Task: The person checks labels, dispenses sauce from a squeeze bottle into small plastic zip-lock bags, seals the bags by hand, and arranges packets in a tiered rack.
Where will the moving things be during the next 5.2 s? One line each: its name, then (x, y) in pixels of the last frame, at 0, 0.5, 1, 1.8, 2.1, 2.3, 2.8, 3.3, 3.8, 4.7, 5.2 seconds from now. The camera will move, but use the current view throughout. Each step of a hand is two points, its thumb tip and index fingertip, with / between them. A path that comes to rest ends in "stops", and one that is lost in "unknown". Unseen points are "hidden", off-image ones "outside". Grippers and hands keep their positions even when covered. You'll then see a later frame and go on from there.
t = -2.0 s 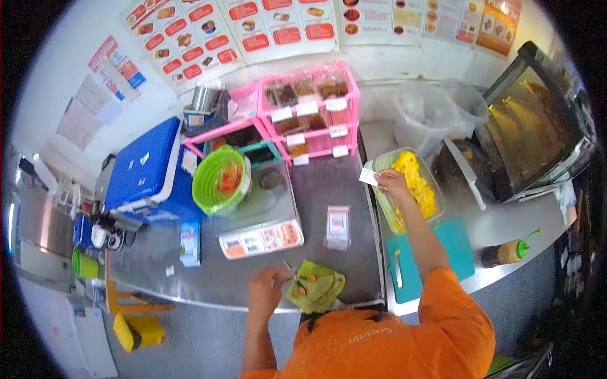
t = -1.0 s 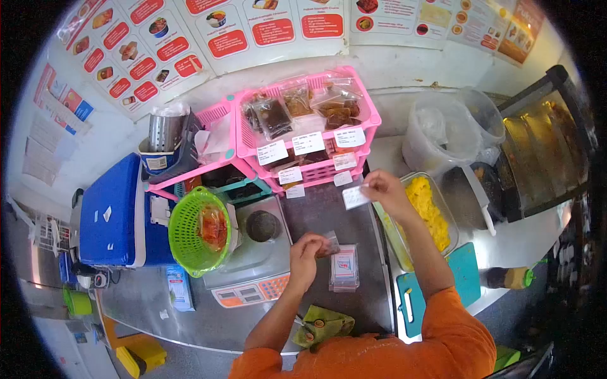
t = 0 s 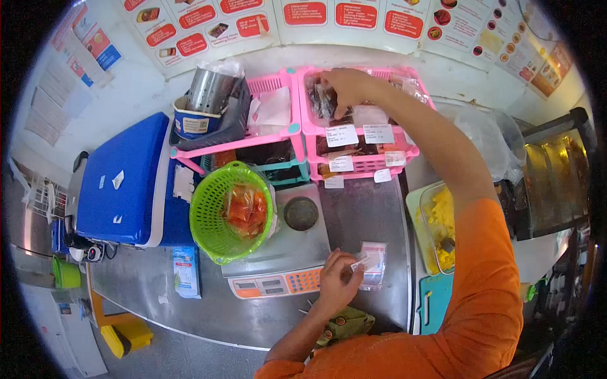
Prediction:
white paper label: (365, 262) (354, 270) (347, 278) (348, 280) (348, 280) (346, 281) (344, 284) (345, 286) (354, 286) (346, 286) (346, 283)
white paper label: (378, 134) (378, 134) (378, 134) (378, 134) (378, 134) (378, 134) (378, 134) (378, 134) (378, 135) (357, 208) (353, 175)
amber sauce packet: (359, 91) (359, 91) (361, 91) (365, 88) (365, 87) (364, 87) (376, 196) (364, 170) hidden hidden hidden
left hand: (360, 267)/(354, 263) (351, 273)/(347, 271) (342, 280)/(336, 279) (343, 283)/(338, 282) (342, 284)/(336, 283) (341, 284)/(335, 284) (338, 288)/(332, 287) (338, 288)/(334, 287) (347, 289)/(342, 287) (339, 289)/(334, 289) (339, 286)/(334, 285)
right hand: (339, 113)/(324, 81) (332, 84)/(324, 56) (365, 75)/(364, 68) (368, 70)/(367, 65) (369, 77)/(372, 69) (366, 75)/(366, 67) (383, 176)/(385, 176) (365, 177)/(358, 166) (388, 145)/(387, 134) (360, 212)/(359, 211) (351, 167)/(350, 157)

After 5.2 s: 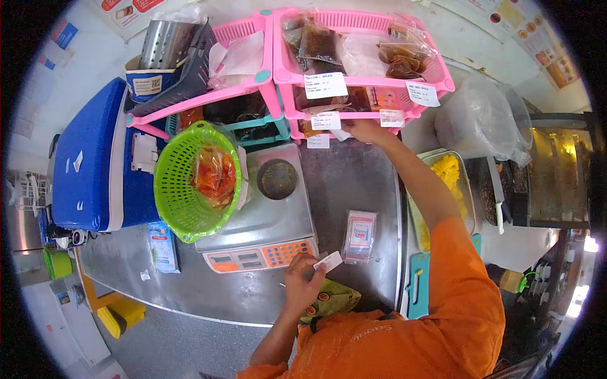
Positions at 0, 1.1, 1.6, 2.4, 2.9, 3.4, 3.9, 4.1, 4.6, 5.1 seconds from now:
white paper label: (329, 262) (331, 263) (336, 264) (341, 263) (337, 262) (337, 258) (402, 247) (394, 247) (304, 227) (385, 117)
bunch of brown sauce packets: (406, 54) (406, 54) (406, 54) (411, 55) (403, 58) (410, 63) (420, 56) stops
left hand: (321, 265)/(316, 264) (324, 266)/(319, 266) (331, 267)/(326, 266) (335, 268)/(330, 267) (331, 266)/(326, 264) (330, 262)/(324, 260) (400, 264)/(398, 257) (399, 269)/(397, 263) (296, 246)/(288, 240) (379, 117)/(373, 107)
right hand: (339, 125)/(338, 114) (356, 145)/(354, 134) (339, 158)/(347, 133) (426, 49)/(422, 38) (412, 51)/(400, 37) (410, 70)/(391, 59) (398, 276)/(370, 210) (387, 251)/(374, 235) (382, 69)/(382, 62) (393, 59)/(384, 46)

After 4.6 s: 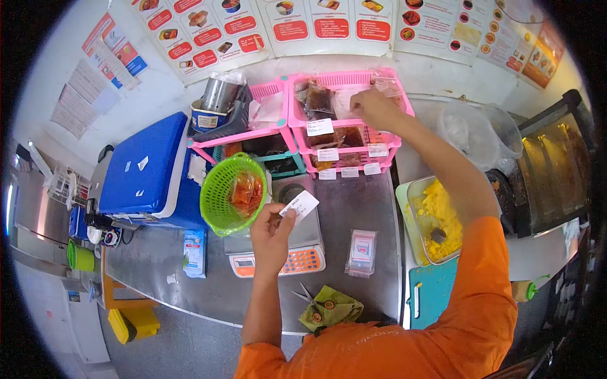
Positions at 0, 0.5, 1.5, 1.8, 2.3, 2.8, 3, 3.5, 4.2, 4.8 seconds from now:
white paper label: (300, 206) (353, 142) (359, 126) (359, 125) (358, 147) (358, 127) stops
small zip bag of brown sauce: hidden (352, 112) (346, 84) stops
sauce squeeze bottle with green cap: (523, 291) (523, 291) (523, 291) (523, 291) (523, 291) (523, 291) (523, 291) (528, 326) outside outside
left hand: (293, 212)/(289, 209) (346, 140)/(343, 135) (347, 116)/(341, 114) (349, 120)/(343, 119) (343, 111)/(335, 110) (338, 320)/(337, 321) (386, 324)/(387, 321) (427, 337)/(428, 330) (375, 369)/(383, 365) (306, 365)/(313, 359)
right hand: (353, 112)/(354, 108) (360, 104)/(354, 96) (365, 95)/(355, 89) (375, 127)/(360, 120) (366, 128)/(362, 121) (517, 343)/(527, 338) (506, 309)/(524, 315) (525, 320)/(533, 320) outside outside

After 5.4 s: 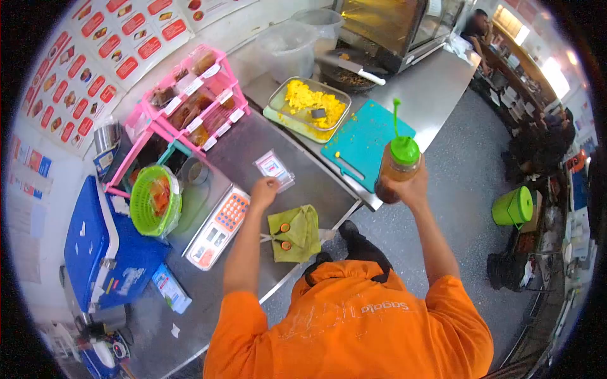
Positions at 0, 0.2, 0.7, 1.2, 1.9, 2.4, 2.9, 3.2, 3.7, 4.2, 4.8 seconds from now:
sauce squeeze bottle with green cap: (398, 171) (419, 167) (443, 194) (423, 195) (335, 188) stops
labelled plastic pack for zip bags: (274, 171) (275, 173) (275, 171) (268, 161) (253, 159) (242, 155) (126, 106) (137, 122) stops
stack of clear zip bags: hidden hidden hidden (281, 177) (276, 175) (276, 175) (276, 175) (275, 175) (266, 178) stops
small clear zip bag for sauce: hidden hidden hidden hidden hidden hidden hidden hidden hidden (257, 167) (343, 240)
left hand: (277, 182)/(274, 180) (270, 160)/(266, 147) (264, 154)/(263, 154) (256, 153)/(256, 150) (265, 181)/(264, 174) (247, 161)/(242, 155) (130, 107)/(124, 105) (151, 154)/(144, 149) (222, 215)/(219, 210) (239, 195)/(233, 183) (338, 244)/(334, 240)
right hand: (386, 174)/(405, 149) (410, 173)/(433, 154) (428, 194)/(458, 180) (409, 200)/(434, 179) (324, 201)/(345, 175) (344, 214)/(362, 188) (242, 180)/(245, 173) (259, 170)/(269, 154) (265, 167)/(269, 162) (268, 160)/(266, 154) (355, 234)/(361, 221)

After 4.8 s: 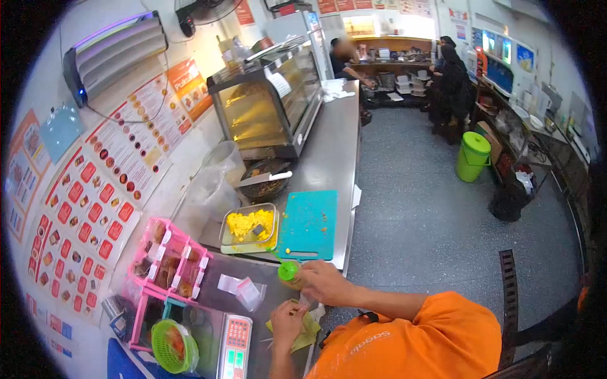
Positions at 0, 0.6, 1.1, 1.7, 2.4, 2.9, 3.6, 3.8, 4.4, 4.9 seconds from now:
sauce squeeze bottle with green cap: (292, 276) (292, 276) (292, 276) (292, 276) (292, 276) (291, 273) (244, 265) (218, 268) (190, 272) (247, 280)
small clear zip bag for sauce: (303, 303) (446, 287) (461, 297) (393, 291) (298, 320) (277, 341) (246, 325) (254, 330) (243, 319) (230, 314)
left hand: (304, 308)/(301, 308) (449, 289)/(441, 292) (462, 297)/(458, 300) (405, 299)/(402, 296) (300, 322)/(288, 313) (283, 340)/(269, 336) (253, 329)/(237, 326) (247, 326)/(237, 323) (233, 320)/(228, 318) (220, 315)/(223, 315)
right hand: (306, 294)/(303, 283) (450, 282)/(443, 286) (464, 300)/(462, 301) (397, 295)/(390, 291) (293, 318)/(291, 319) (294, 264)/(284, 273) (245, 262)/(241, 253) (219, 279)/(212, 251) (192, 289)/(183, 257) (244, 265)/(243, 272)

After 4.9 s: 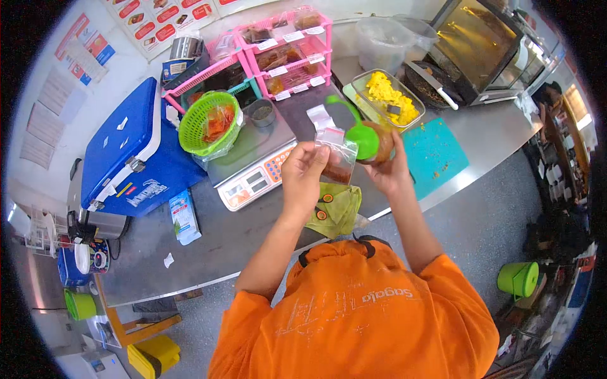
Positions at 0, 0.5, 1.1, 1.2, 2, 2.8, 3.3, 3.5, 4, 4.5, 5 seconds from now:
sauce squeeze bottle with green cap: (372, 143) (392, 171) stops
small clear zip bag for sauce: (337, 159) (328, 158) (321, 166) (319, 166) (270, 111) (252, 106) (258, 89) (268, 19) (282, 20) stops
left hand: (328, 151)/(329, 151) (312, 149)/(313, 151) (313, 161)/(311, 158) (311, 159)/(309, 155) (263, 114)/(264, 115) (217, 94)/(219, 85) (256, 92)/(250, 85) (259, 33)/(256, 31) (280, 12)/(279, 11) (279, 7)/(277, 4) (278, 140)/(280, 136)
right hand: (390, 131)/(373, 132) (393, 182)/(369, 181) (333, 157)/(331, 158) (330, 160)/(328, 159) (342, 177)/(340, 169) (332, 216)/(330, 208) (341, 201)/(341, 195) (336, 201)/(335, 196) (324, 158)/(326, 149) (331, 155)/(331, 151) (339, 140)/(342, 138)

